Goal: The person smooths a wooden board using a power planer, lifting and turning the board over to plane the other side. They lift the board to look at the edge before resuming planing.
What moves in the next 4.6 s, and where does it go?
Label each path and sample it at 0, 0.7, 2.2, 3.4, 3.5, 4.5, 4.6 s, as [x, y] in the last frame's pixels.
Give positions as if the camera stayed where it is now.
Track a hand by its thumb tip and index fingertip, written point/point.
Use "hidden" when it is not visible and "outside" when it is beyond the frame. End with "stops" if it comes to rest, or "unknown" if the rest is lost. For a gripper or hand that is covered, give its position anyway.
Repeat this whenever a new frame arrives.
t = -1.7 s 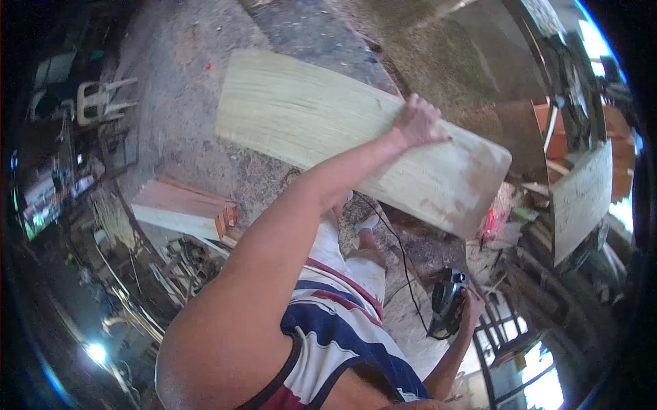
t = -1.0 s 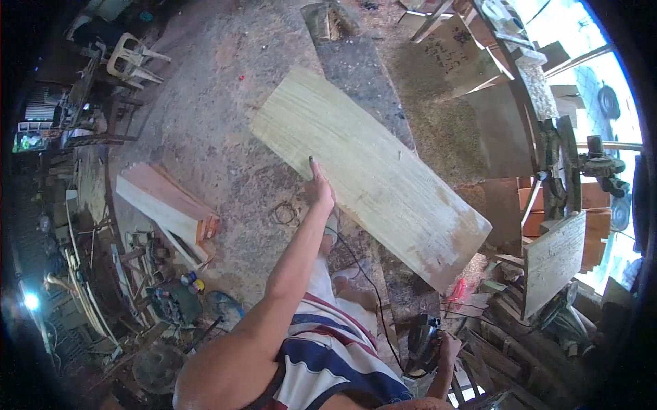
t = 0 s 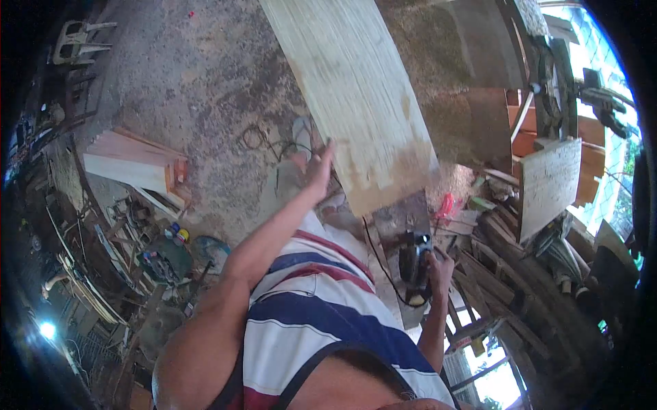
dark corded power planer: [415, 266] [389, 247] hidden [355, 99] [363, 103] [405, 148] [419, 177]
black power cord: [372, 246] [344, 194] hidden [309, 186] [308, 193] [339, 223] [350, 222]
left hand: [334, 143]/[329, 146] [321, 162]/[333, 169] unknown
right hand: [429, 253]/[434, 246] [385, 256]/[395, 239] unknown

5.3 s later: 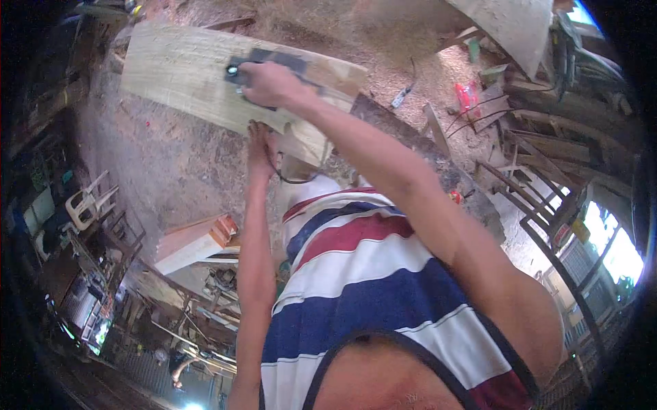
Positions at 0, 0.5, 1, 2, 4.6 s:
dark corded power planer: [269, 77] [379, 111] [261, 66] [278, 58] hidden
black power cord: [296, 181] [343, 163] [316, 164] [329, 150] hidden
left hand: [273, 134]/[261, 120] [287, 138]/[268, 117] [282, 144]/[269, 116] [287, 139]/[272, 116] unknown
right hand: [248, 91]/[247, 70] [378, 122]/[373, 97] [246, 75]/[246, 55] [275, 60]/[271, 44] unknown

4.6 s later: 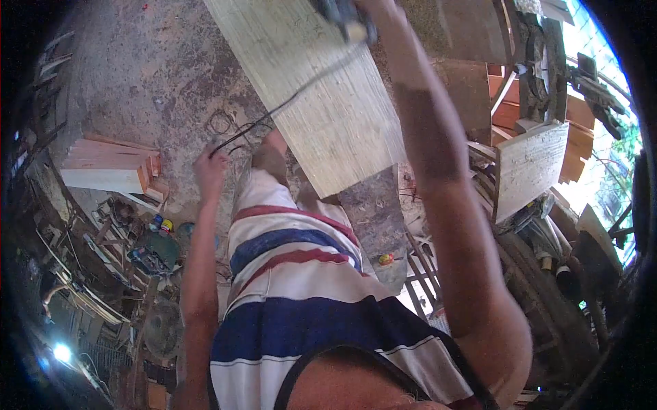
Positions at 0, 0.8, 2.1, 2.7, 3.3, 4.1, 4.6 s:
dark corded power planer: hidden [368, 104] outside [357, 147] outside [319, 82] [332, 150]
black power cord: hidden [296, 177] [254, 87] [282, 190] [281, 121] [257, 151] [242, 171]

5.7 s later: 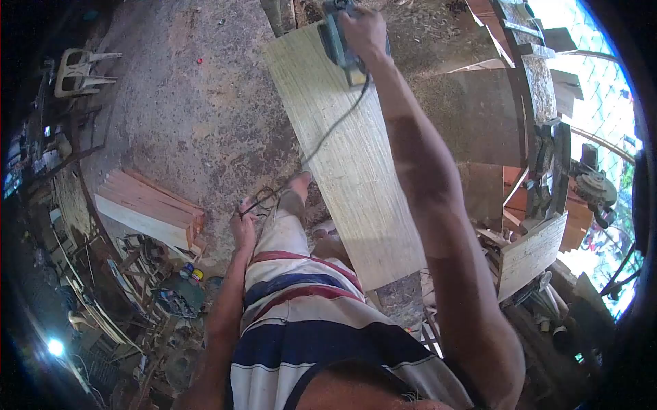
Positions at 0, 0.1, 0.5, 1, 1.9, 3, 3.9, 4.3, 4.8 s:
dark corded power planer: [349, 36] [346, 23] [366, 138] [363, 192] [348, 94] [325, 101] [349, 232] [313, 130] [279, 41]
black power cord: [311, 156] [302, 136] [289, 223] [305, 244] [299, 166] [304, 209] [302, 251] [302, 219] [284, 144]
left hand: [243, 203]/[249, 200] [240, 201]/[245, 195] [233, 214]/[228, 205] [249, 218]/[243, 209] [228, 209]/[226, 200] [239, 217]/[246, 221] [244, 229]/[248, 234] [238, 223]/[246, 227] [239, 218]/[246, 221]
right hand: [343, 15]/[351, 11] outside [362, 135]/[367, 120] [356, 207]/[368, 184] [344, 78]/[354, 65] [315, 92]/[329, 76] [347, 242]/[354, 220] [306, 130]/[319, 109] [264, 22]/[275, 16]

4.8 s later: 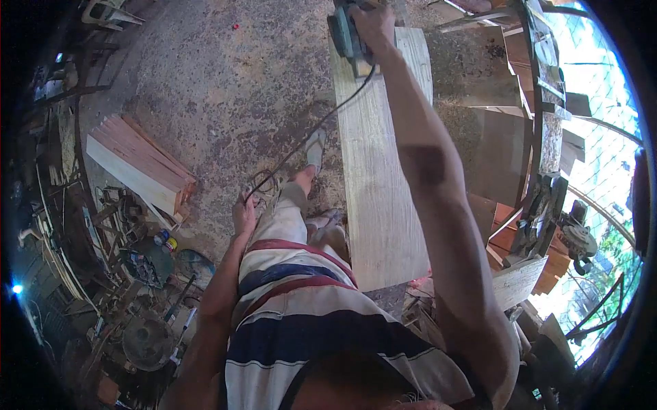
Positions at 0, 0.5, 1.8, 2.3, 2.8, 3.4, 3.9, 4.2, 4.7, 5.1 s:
wide pale wooden board: [385, 152] [385, 152] [385, 152] [385, 152] [385, 152] [380, 187] [413, 309] [431, 319] [436, 333] [440, 342]
dark corded power planer: [355, 31] [366, 196] [364, 96] [359, 32] [405, 260] [391, 333] [394, 333] [394, 331] stops
black power cord: [313, 130] [302, 229] [299, 197] [294, 142] [315, 223] [362, 305] [348, 285] [346, 283] [347, 278] [346, 273]
left hand: [249, 193]/[252, 197] [243, 204]/[246, 208] [242, 184]/[248, 186] [250, 180]/[253, 180] [289, 209]/[282, 199] [342, 259]/[352, 250] [326, 408]/[359, 374] outside/[378, 399] outside outside
right hand: [351, 8]/[359, 7] [363, 201]/[375, 179] [356, 85]/[366, 72] [349, 8]/[355, 11] [405, 260]/[415, 246] [395, 326]/[401, 321] [398, 325]/[401, 325] [398, 323]/[400, 323] [399, 324]/[400, 323] [397, 320]/[400, 318]

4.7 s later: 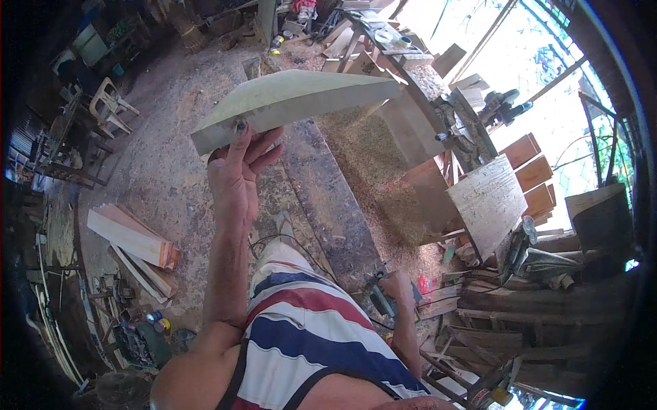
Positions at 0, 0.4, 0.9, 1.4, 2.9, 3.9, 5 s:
wide pale wooden board: [287, 97] [286, 92] [292, 91] [290, 89] [322, 194] stops
dark corded power planer: [388, 295] [390, 294] [387, 290] [386, 292] [331, 261] [309, 223] [289, 181]
black power cord: [308, 254] [307, 254] [310, 251] [308, 252] [269, 230] [278, 217] [297, 244]
left hand: [244, 129]/[248, 118] [243, 123]/[247, 114] [241, 120]/[244, 113] [242, 120]/[247, 114] [279, 211]/[305, 227] [259, 227]/[278, 239] [248, 235]/[253, 251]
right hand: [385, 281]/[389, 284] [383, 281]/[388, 282] [383, 281]/[389, 280] [382, 279]/[387, 283] [328, 276]/[335, 259] [304, 231]/[311, 216] [272, 180]/[279, 172]

